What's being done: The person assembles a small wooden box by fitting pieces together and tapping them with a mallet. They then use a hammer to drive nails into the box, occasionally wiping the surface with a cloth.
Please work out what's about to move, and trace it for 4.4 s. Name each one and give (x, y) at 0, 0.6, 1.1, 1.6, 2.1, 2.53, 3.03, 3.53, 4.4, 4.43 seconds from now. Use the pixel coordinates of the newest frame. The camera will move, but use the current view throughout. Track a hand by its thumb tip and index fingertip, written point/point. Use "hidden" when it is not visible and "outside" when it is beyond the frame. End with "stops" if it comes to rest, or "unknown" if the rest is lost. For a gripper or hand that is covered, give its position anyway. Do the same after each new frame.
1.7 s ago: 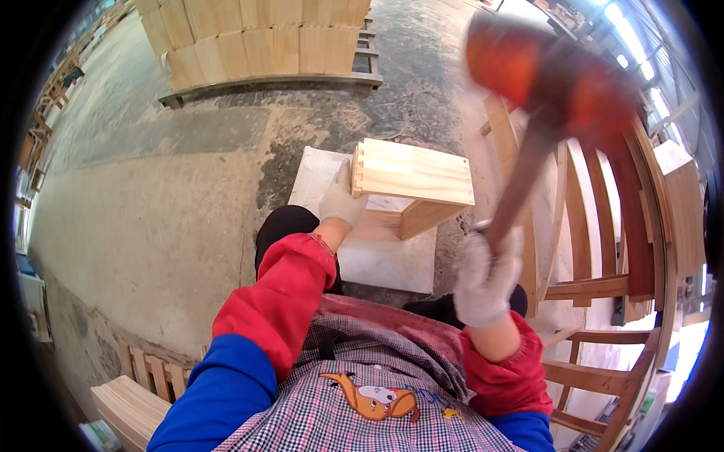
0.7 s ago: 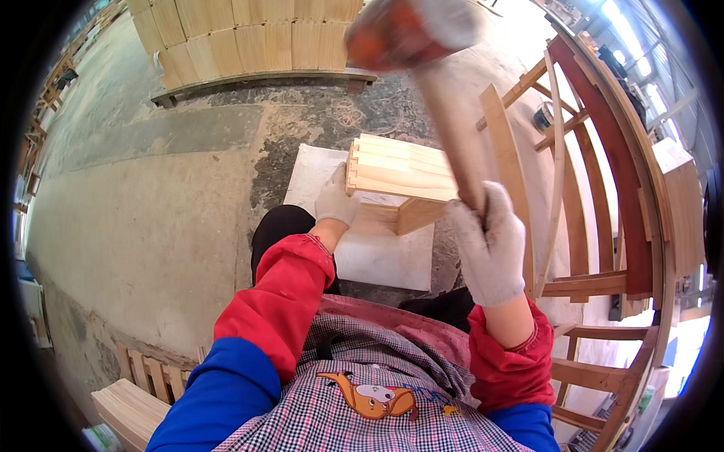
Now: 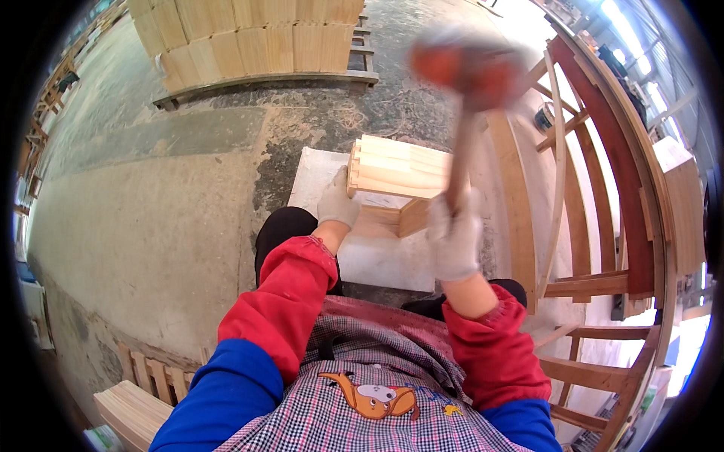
red mallet with wooden handle: (466, 119) (386, 159) (439, 127) (372, 173) (415, 144) (411, 213) (633, 391) (639, 376) hidden hidden
left hand: (349, 197)/(342, 166) (350, 190)/(341, 163) (349, 192)/(339, 170) (350, 189)/(341, 166) (350, 187)/(342, 167) (335, 185)/(333, 178) (319, 183)/(310, 157) (312, 179)/(304, 150) (213, 389)/(212, 388) (218, 391)/(217, 392)
right hand: (429, 201)/(443, 196) (414, 201)/(427, 199) (426, 211)/(437, 205) (404, 231)/(419, 227) (422, 233)/(434, 224) (425, 277)/(426, 281) (600, 382)/(592, 382) (634, 387)/(634, 376) (540, 218)/(529, 209) (544, 219)/(533, 211)

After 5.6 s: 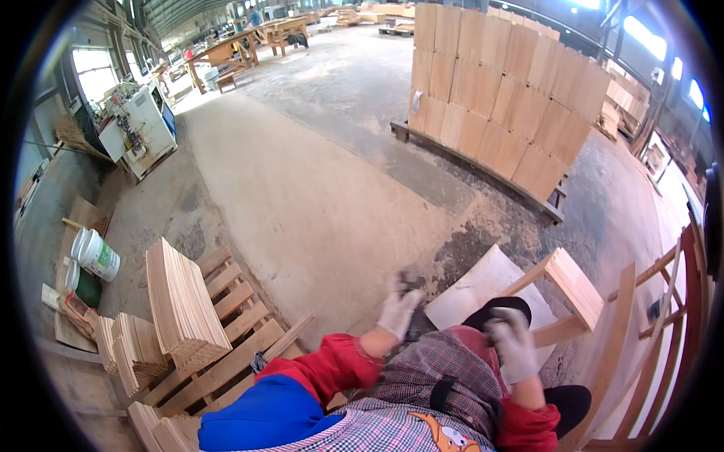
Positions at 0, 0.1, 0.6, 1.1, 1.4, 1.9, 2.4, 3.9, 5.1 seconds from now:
claw hammer with black and red grip: (412, 301) (449, 298) (487, 322) (481, 321) (499, 324) (600, 343) (580, 344) (597, 344) (598, 342)
crumpled blue-gray cloth: (259, 364) (259, 364) (273, 369) (283, 373) (341, 345) (539, 250) (599, 319) (582, 277) (583, 280)
left hand: (417, 293)/(413, 274) (446, 290)/(444, 264) (273, 352)/(261, 353) (287, 367)/(281, 367) (331, 338)/(338, 338) (510, 241)/(511, 233) (587, 314)/(596, 297) (574, 268)/(565, 255) (576, 268)/(566, 260)
right hand: (497, 326)/(497, 313) (448, 334)/(457, 306) (488, 334)/(484, 337) (483, 329)/(477, 336) (506, 335)/(497, 342) (599, 344)/(600, 340) (582, 339)/(579, 341) (597, 349)/(605, 341) (601, 344)/(606, 340)

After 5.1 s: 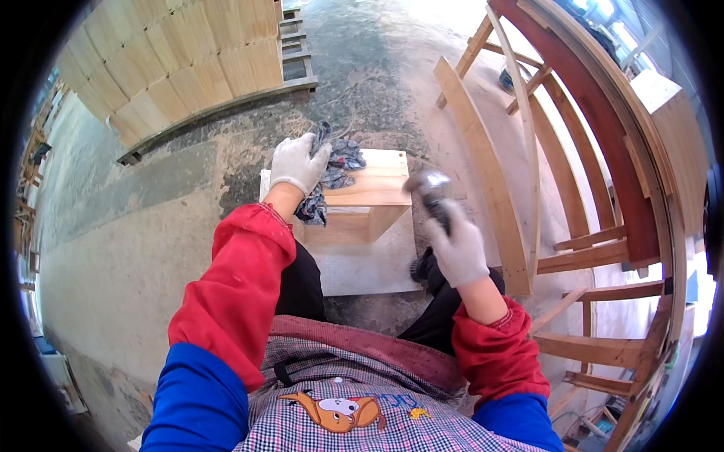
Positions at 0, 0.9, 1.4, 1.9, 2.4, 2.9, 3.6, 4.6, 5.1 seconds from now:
claw hammer with black and red grip: (436, 206) (436, 195) (449, 177) (458, 150) (428, 181) (435, 159) (432, 158) (454, 197) (459, 190)
crumpled blue-gray cloth: (329, 172) (330, 170) (331, 169) (332, 169) (333, 168) (333, 167) hidden (340, 151) (340, 151)
right hand: (435, 219)/(442, 203) (436, 208)/(441, 201) (444, 190)/(451, 179) (447, 168)/(453, 159) (429, 184)/(433, 180) (433, 164)/(442, 163) (432, 163)/(440, 164) (454, 191)/(449, 198) (458, 186)/(451, 194)

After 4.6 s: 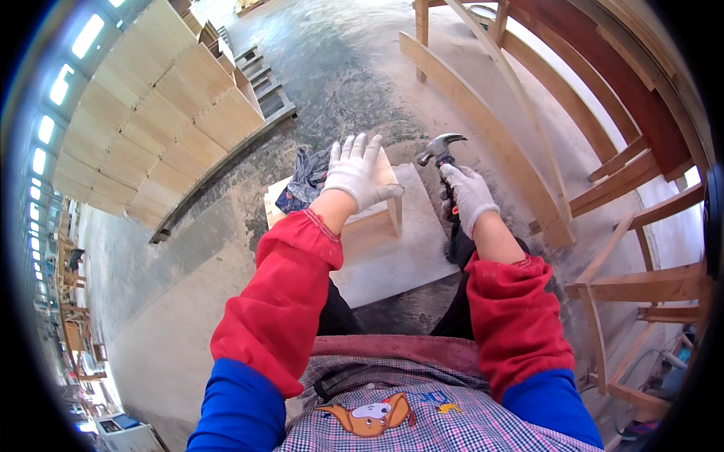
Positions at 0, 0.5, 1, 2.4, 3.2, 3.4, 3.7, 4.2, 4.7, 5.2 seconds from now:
claw hammer with black and red grip: (446, 172) (446, 163) (420, 192) (412, 163) (416, 228) (387, 239) (384, 224) (387, 226) (426, 194) (429, 164)
left hand: (396, 190)/(374, 133) (380, 149)/(368, 152) (378, 143)/(370, 148) (370, 140)/(368, 135) (358, 169)/(349, 146) stops
right hand: (443, 165)/(442, 175) (442, 160)/(440, 170) (420, 202)/(423, 183) (407, 171)/(420, 165) (417, 216)/(419, 230) (383, 236)/(383, 248) (376, 204)/(380, 212) (376, 222)/(382, 230) (437, 216)/(434, 181) (432, 181)/(430, 154)

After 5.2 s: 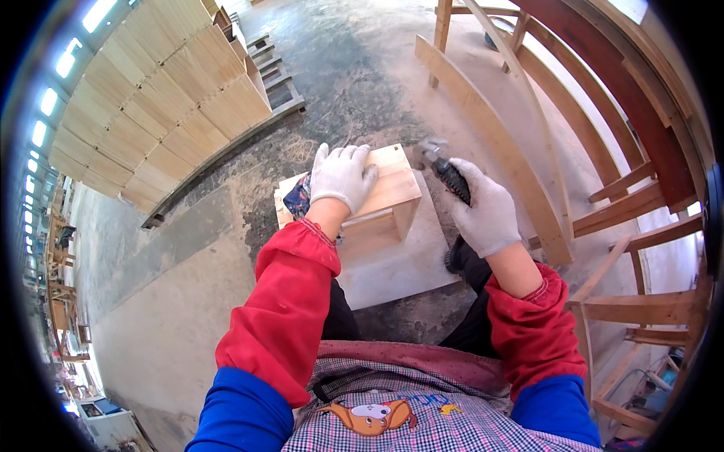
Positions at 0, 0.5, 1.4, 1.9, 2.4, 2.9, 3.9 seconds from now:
small wooden box frame: (351, 197) (351, 197) (351, 197) (351, 197) (351, 197) (364, 226) (315, 224)
claw hammer with black and red grip: (449, 176) (439, 175) (431, 147) (452, 153) (456, 153) (447, 159) (424, 183)
crumpled blue-gray cloth: (299, 198) (299, 198) (299, 198) (299, 198) (299, 198) (331, 243) (286, 190)
left hand: (373, 168)/(364, 148) (369, 173)/(360, 157) (366, 172)/(360, 155) (411, 196)/(389, 141) (394, 149)/(373, 149) (360, 208)/(354, 207) (238, 165)/(244, 171)
right hand: (451, 194)/(451, 166) (436, 182)/(442, 163) (426, 161)/(433, 139) (448, 168)/(457, 147) (452, 167)/(459, 151) (444, 174)/(451, 156) (428, 197)/(432, 177)

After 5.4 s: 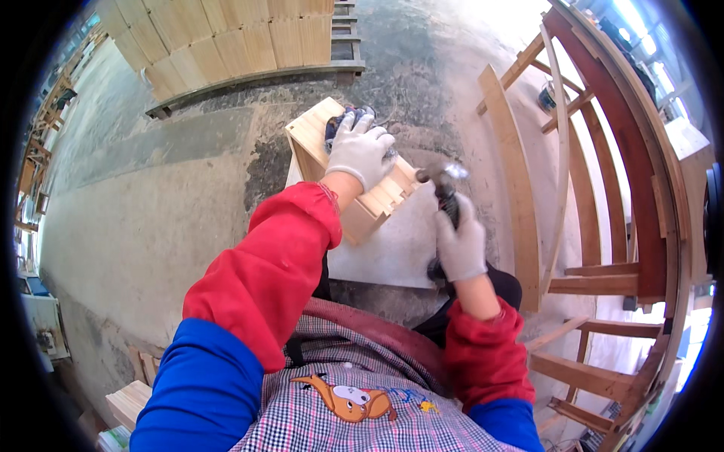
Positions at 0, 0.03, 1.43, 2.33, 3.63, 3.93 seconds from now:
claw hammer with black and red grip: (446, 199) (449, 193) (463, 184) (481, 177) (479, 193) (447, 199)
right hand: (452, 216)/(464, 193) (449, 218)/(460, 195) (453, 212)/(465, 190) (467, 201)/(479, 178) (465, 223)/(475, 193) (445, 220)/(450, 204)

